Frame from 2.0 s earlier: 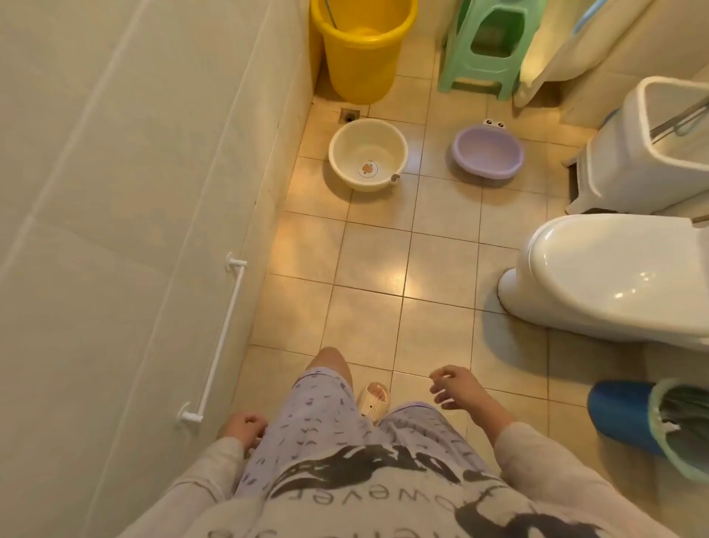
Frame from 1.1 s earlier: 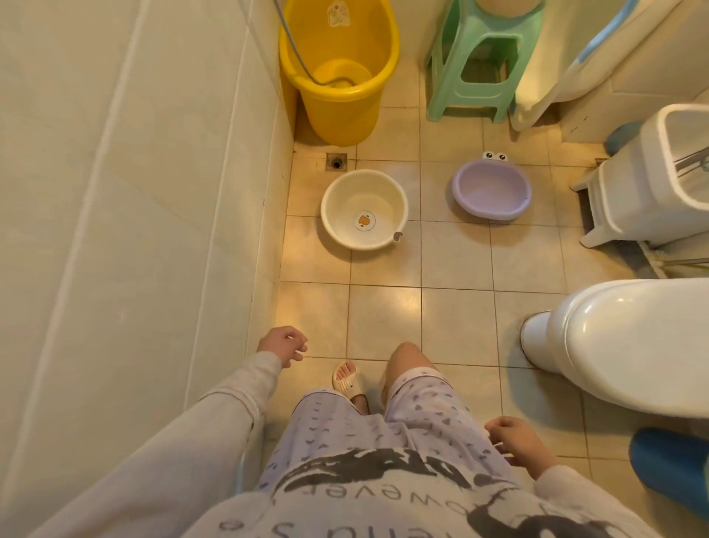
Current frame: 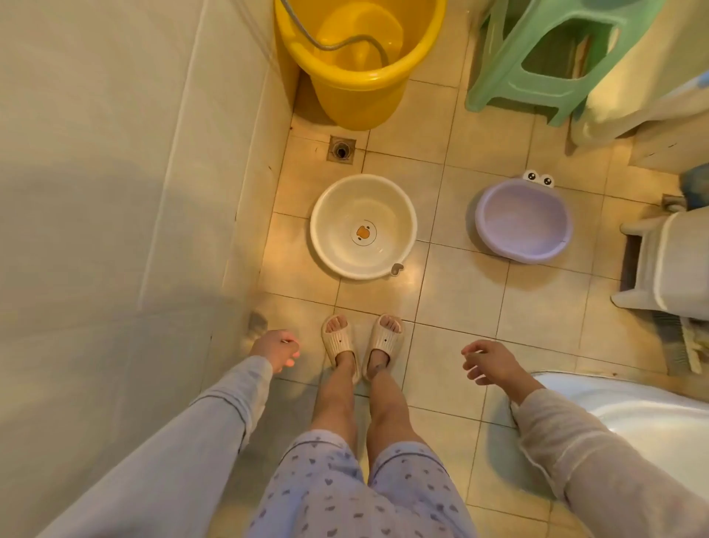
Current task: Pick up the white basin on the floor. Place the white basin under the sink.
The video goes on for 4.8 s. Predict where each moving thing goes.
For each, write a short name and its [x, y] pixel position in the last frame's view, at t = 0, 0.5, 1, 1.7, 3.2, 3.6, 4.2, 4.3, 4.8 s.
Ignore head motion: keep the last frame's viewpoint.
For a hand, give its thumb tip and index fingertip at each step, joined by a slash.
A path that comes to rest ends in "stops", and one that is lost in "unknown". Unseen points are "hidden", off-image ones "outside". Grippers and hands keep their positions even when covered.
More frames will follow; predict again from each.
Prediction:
white basin with duck print: [363, 226] [363, 226] [365, 226] [386, 287] outside outside outside outside outside
left hand: [294, 345]/[299, 347] [320, 269]/[322, 272] [330, 260]/[326, 259] [308, 308]/[307, 305] [426, 406]/[426, 399] outside outside outside outside
right hand: [470, 357]/[463, 357] [408, 284]/[410, 283] [397, 261]/[401, 257] [447, 346]/[451, 343] outside outside outside outside outside

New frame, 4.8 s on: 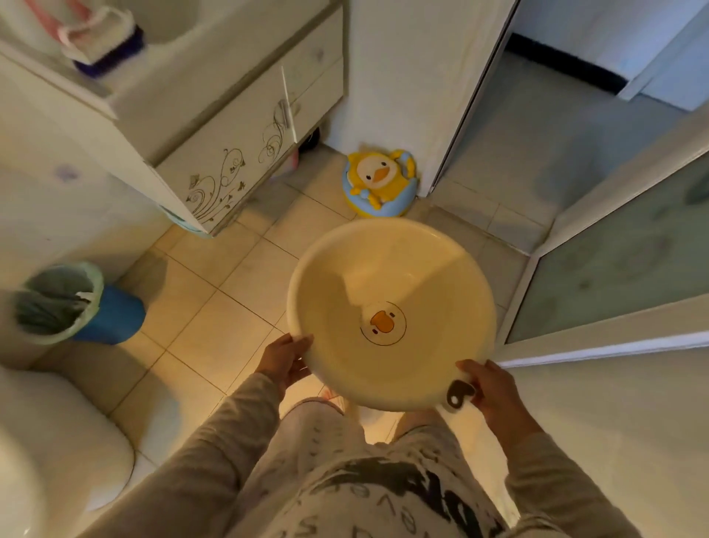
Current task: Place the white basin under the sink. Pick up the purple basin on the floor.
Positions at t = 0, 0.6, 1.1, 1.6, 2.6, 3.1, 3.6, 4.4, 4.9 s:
white basin with duck print: [391, 314] [428, 165] [378, 130] [324, 132] [275, 214] [269, 212] stops
left hand: [314, 338]/[312, 336] [359, 246]/[359, 247] [348, 240]/[348, 242] [313, 230]/[313, 232] [270, 254]/[270, 253] [268, 251]/[268, 260] [321, 273]/[326, 269] [375, 282]/[377, 277] [463, 311]/[459, 305]
right hand: [455, 366]/[459, 357] [471, 225]/[471, 223] [423, 174]/[423, 168] [384, 173]/[382, 171] [304, 215]/[304, 212] [306, 210]/[310, 211] [388, 204]/[386, 207] [350, 156]/[350, 155] [302, 246]/[303, 252]

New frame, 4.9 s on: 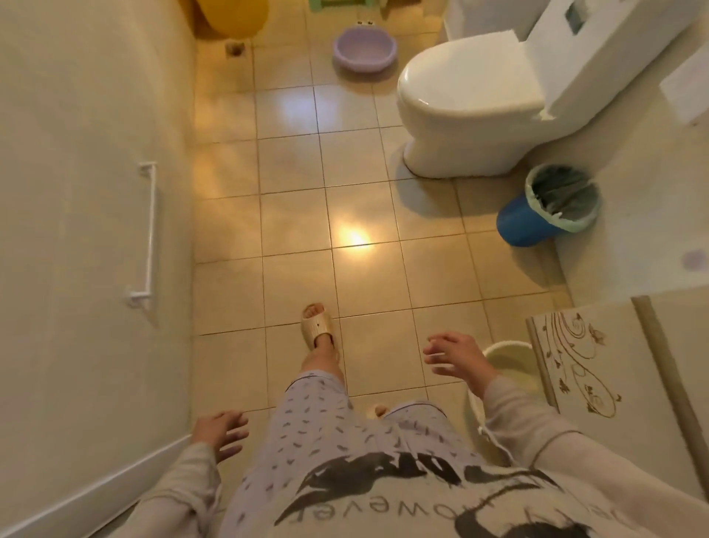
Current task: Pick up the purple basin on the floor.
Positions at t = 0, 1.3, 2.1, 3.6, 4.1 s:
left hand: [237, 415]/[244, 419] [252, 137]/[255, 133] outside outside [339, 47]/[338, 50]
right hand: [432, 342]/[427, 340] [381, 75]/[378, 81] [373, 9]/[370, 14] [379, 7]/[377, 9] [379, 65]/[384, 73]

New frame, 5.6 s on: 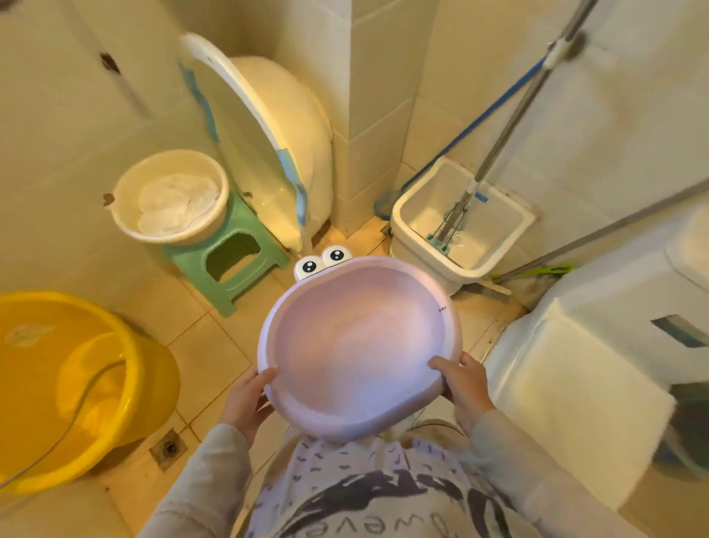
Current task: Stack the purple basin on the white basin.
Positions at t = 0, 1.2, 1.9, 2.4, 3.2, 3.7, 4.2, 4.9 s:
purple basin with frog eyes: [359, 347] outside outside outside outside outside outside outside
left hand: [277, 368]/[282, 363] outside outside outside outside outside outside outside
right hand: [429, 365]/[433, 357] outside outside outside unknown

